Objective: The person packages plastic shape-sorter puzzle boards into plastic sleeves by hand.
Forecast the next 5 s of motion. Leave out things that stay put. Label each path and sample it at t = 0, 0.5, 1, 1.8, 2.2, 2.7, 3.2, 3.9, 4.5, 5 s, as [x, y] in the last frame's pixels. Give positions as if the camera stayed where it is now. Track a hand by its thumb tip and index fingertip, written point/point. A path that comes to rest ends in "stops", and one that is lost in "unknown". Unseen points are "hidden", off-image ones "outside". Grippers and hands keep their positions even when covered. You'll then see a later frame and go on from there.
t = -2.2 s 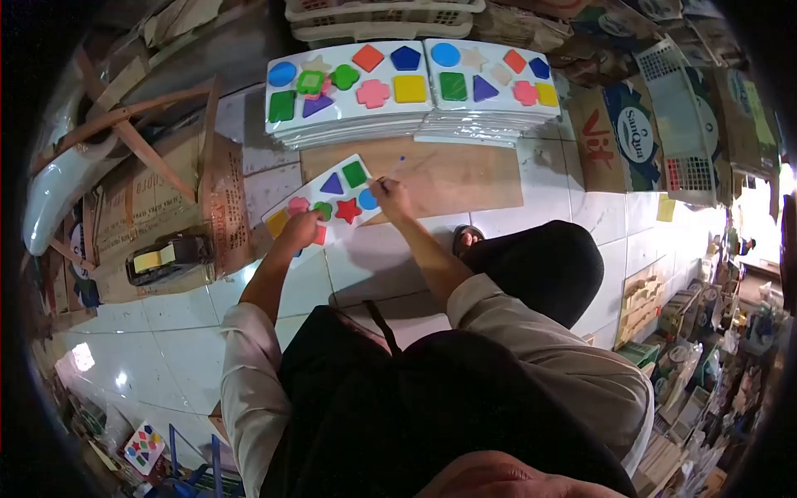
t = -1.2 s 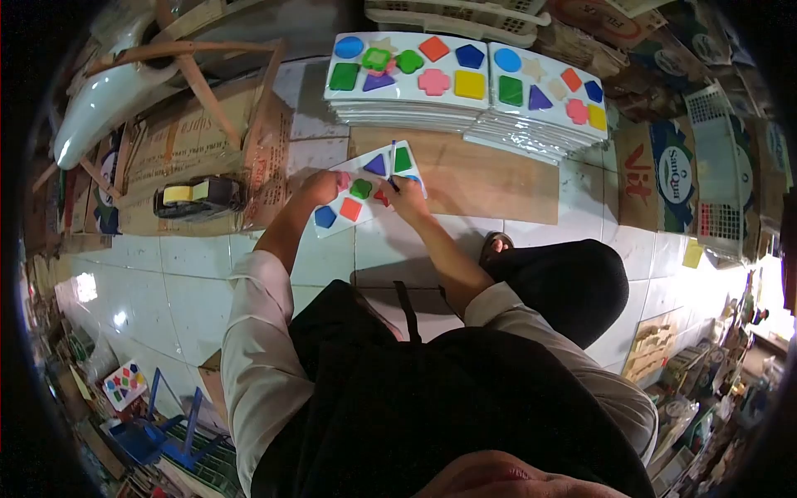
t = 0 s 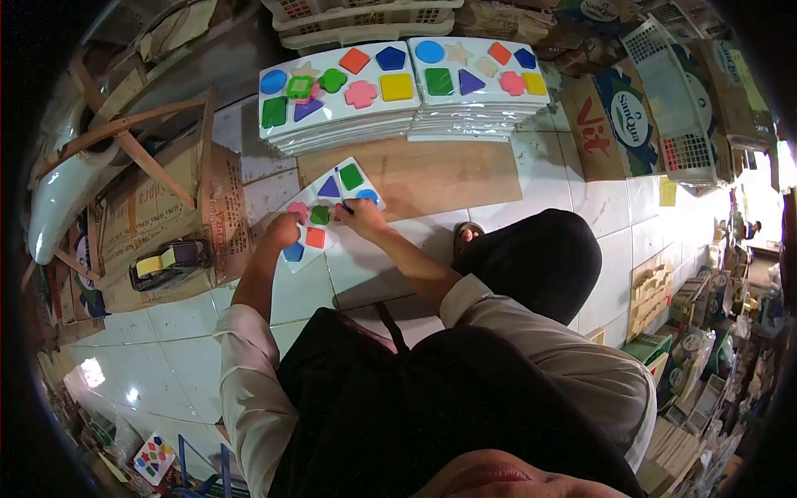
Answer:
blue ballpoint pen: [340, 192] [344, 191] [344, 194] [348, 190] [387, 189] [361, 183] [352, 188] [356, 190] [361, 198] [366, 197]
left hand: [293, 230]/[300, 223] [299, 232]/[301, 226] [296, 234]/[299, 227] [300, 230]/[302, 224] [306, 223]/[311, 218] [326, 235]/[328, 201] stops
right hand: [333, 211]/[345, 215] [337, 210]/[347, 218] [338, 211]/[349, 217] [337, 209]/[352, 214] [367, 201]/[372, 203] [347, 199]/[346, 195] [339, 203]/[343, 198] [342, 203]/[342, 199] [346, 205]/[342, 200] [348, 198]/[345, 193]

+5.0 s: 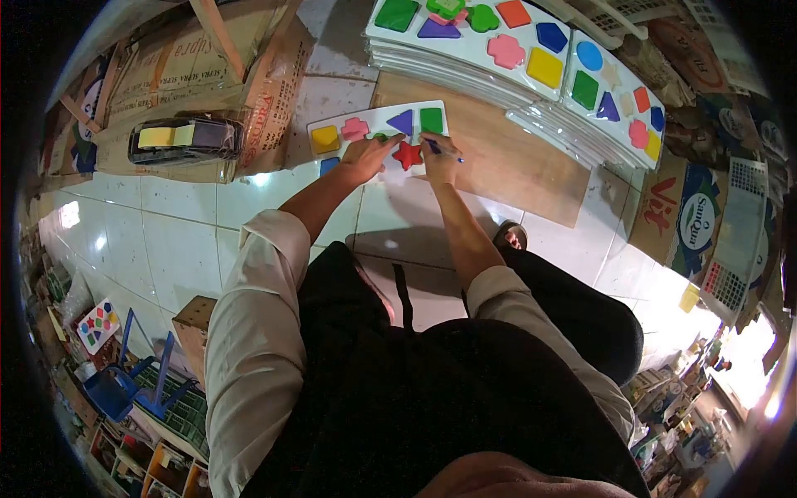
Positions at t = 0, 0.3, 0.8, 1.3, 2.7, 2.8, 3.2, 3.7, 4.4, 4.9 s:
blue ballpoint pen: [442, 152] [434, 125] [409, 156] [422, 170] [408, 150] [409, 155] [410, 151] [408, 147] stops
left hand: [380, 168]/[400, 135] [381, 168]/[399, 136] [384, 169]/[398, 136] [382, 167]/[400, 133] [385, 175]/[402, 135] [385, 175]/[403, 137] [386, 175]/[400, 133] [385, 178]/[399, 128] [386, 176]/[394, 121] [388, 176]/[395, 119]
right hand: [422, 143]/[421, 137] [436, 135]/[427, 134] [432, 139]/[414, 140] [428, 176]/[427, 170] [433, 148]/[423, 142] [428, 160]/[421, 146] [416, 159]/[425, 154] [414, 156]/[427, 150] stops

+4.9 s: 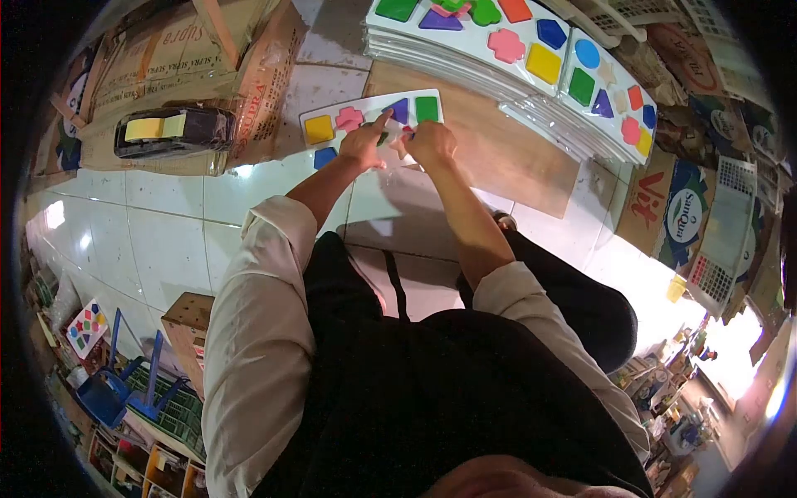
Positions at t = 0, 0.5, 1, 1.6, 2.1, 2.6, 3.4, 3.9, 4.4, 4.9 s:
blue ballpoint pen: [403, 134] [379, 121] [346, 140] [360, 139] [357, 152] [152, 77] [172, 169] [171, 170] [172, 168] [199, 190]
red star puzzle piece: [402, 143] [375, 132] [351, 118] stops
small piece of masking tape: hidden hidden hidden hidden hidden hidden hidden hidden [196, 118] [282, 97]
left hand: [380, 167]/[389, 109] [316, 145]/[312, 122] [330, 147]/[334, 137] [335, 156]/[341, 151] [344, 175]/[348, 175] [188, 165]/[143, 160] [200, 145]/[184, 141] [200, 145]/[185, 142] [203, 144]/[188, 141] [232, 167]/[216, 162]
right hand: [404, 144]/[418, 140] [376, 131]/[386, 124] [377, 139]/[383, 137] [398, 138]/[391, 135] [381, 134]/[377, 134] [172, 112]/[191, 94] [162, 136]/[182, 122] [172, 131]/[191, 122] [198, 129]/[213, 122] [288, 102]/[294, 102]

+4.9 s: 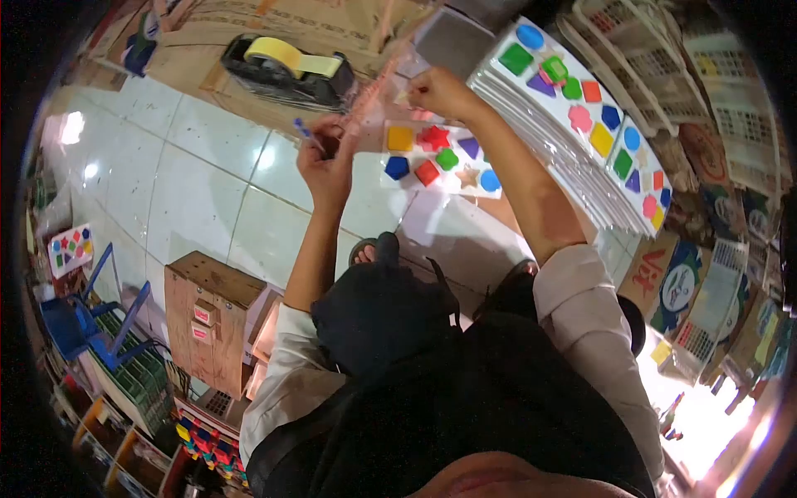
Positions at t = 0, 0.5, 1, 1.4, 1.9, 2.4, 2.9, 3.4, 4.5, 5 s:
blue ballpoint pen: [311, 137] [423, 129] [420, 124] [418, 125] [414, 125] [398, 124] [489, 136] [478, 139] [468, 142] [472, 138]
small piece of masking tape: [405, 95] [436, 124] [436, 128] [436, 132] [435, 136] hidden hidden hidden hidden hidden
left hand: [356, 131]/[341, 120] [439, 149]/[421, 114] [435, 149]/[405, 107] [434, 150]/[403, 108] [432, 152]/[401, 110] [405, 114]/[414, 115] [438, 132]/[436, 122] [432, 139]/[429, 132] [429, 153]/[434, 130] [429, 153]/[435, 130]
right hand: [409, 101]/[413, 103] [443, 134]/[443, 127] [438, 138]/[433, 114] [432, 138]/[431, 110] [435, 138]/[443, 134] [428, 149]/[432, 146] [461, 143]/[462, 138] [442, 137]/[445, 132] [437, 143]/[439, 140] [438, 142]/[442, 140]

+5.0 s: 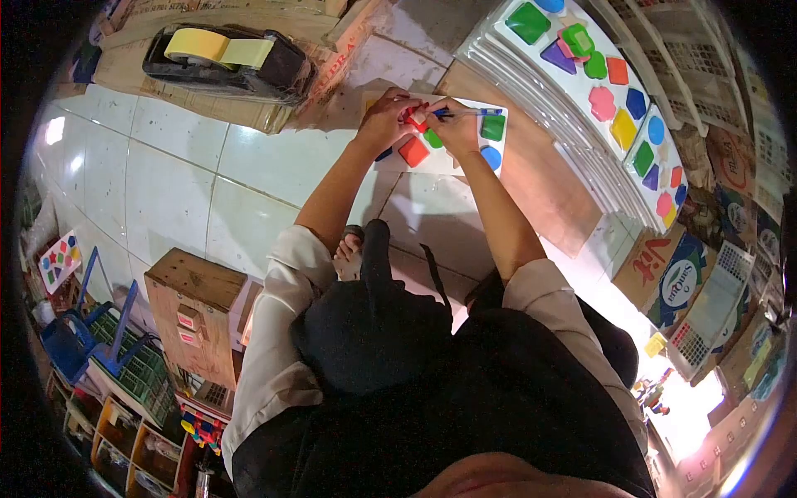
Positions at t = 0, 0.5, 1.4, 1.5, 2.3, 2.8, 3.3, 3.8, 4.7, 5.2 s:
blue ballpoint pen: [467, 112] [468, 110] [466, 111] [466, 112] [465, 112] [466, 112] [467, 112] [617, 204] [646, 288] [618, 279]
red star puzzle piece: [416, 118] [416, 118] [417, 118] [416, 118] [416, 118] [417, 117] [417, 118] [426, 126] [583, 36] [583, 36]
small piece of masking tape: hidden hidden [419, 114] [418, 114] [418, 115] [419, 115] [418, 116] [429, 126] [600, 41] [600, 41]
left hand: [415, 129]/[422, 102] [415, 129]/[422, 102] [415, 130]/[421, 102] [414, 129]/[422, 102] [413, 129]/[421, 102] [414, 130]/[421, 101] [413, 129]/[421, 103] [419, 142]/[429, 117] [526, 43]/[544, 19] [428, 161]/[457, 99]
right hand: [426, 117]/[431, 114] [427, 117]/[430, 112] [427, 115]/[431, 111] [427, 118]/[431, 112] [426, 116]/[431, 112] [427, 116]/[431, 111] [428, 116]/[431, 113] [572, 225]/[576, 218] [637, 296]/[645, 288] [614, 313]/[621, 298]

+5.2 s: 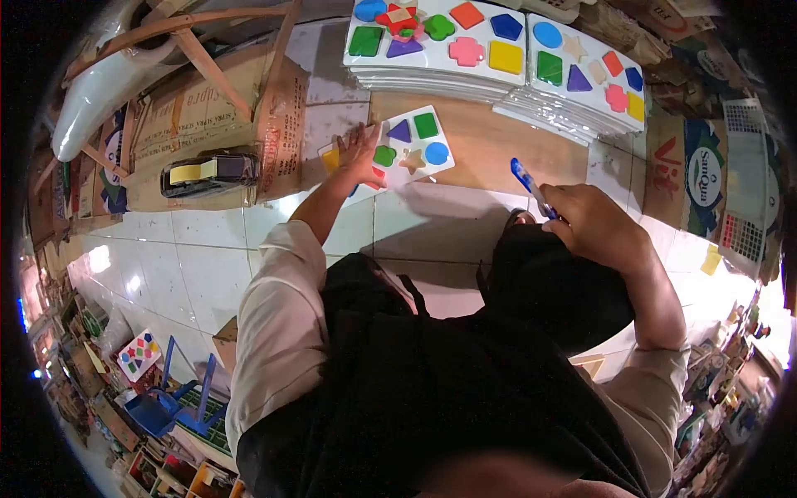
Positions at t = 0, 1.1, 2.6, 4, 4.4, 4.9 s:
white shape puzzle board: [387, 154] [251, 390] hidden [230, 409] stops
blue ballpoint pen: [533, 189] [446, 145] [431, 215] [448, 174] [344, 177] [306, 218]
left hand: [381, 180]/[375, 123] [258, 411]/[257, 419] [379, 225]/[382, 207] [376, 218]/[380, 201] [315, 218]/[319, 207] [293, 250]/[291, 243]
right hand: [552, 226]/[551, 207] [459, 188]/[456, 176] [487, 225]/[473, 212] [387, 229]/[390, 204] [345, 187]/[332, 178] [361, 96]/[334, 32]

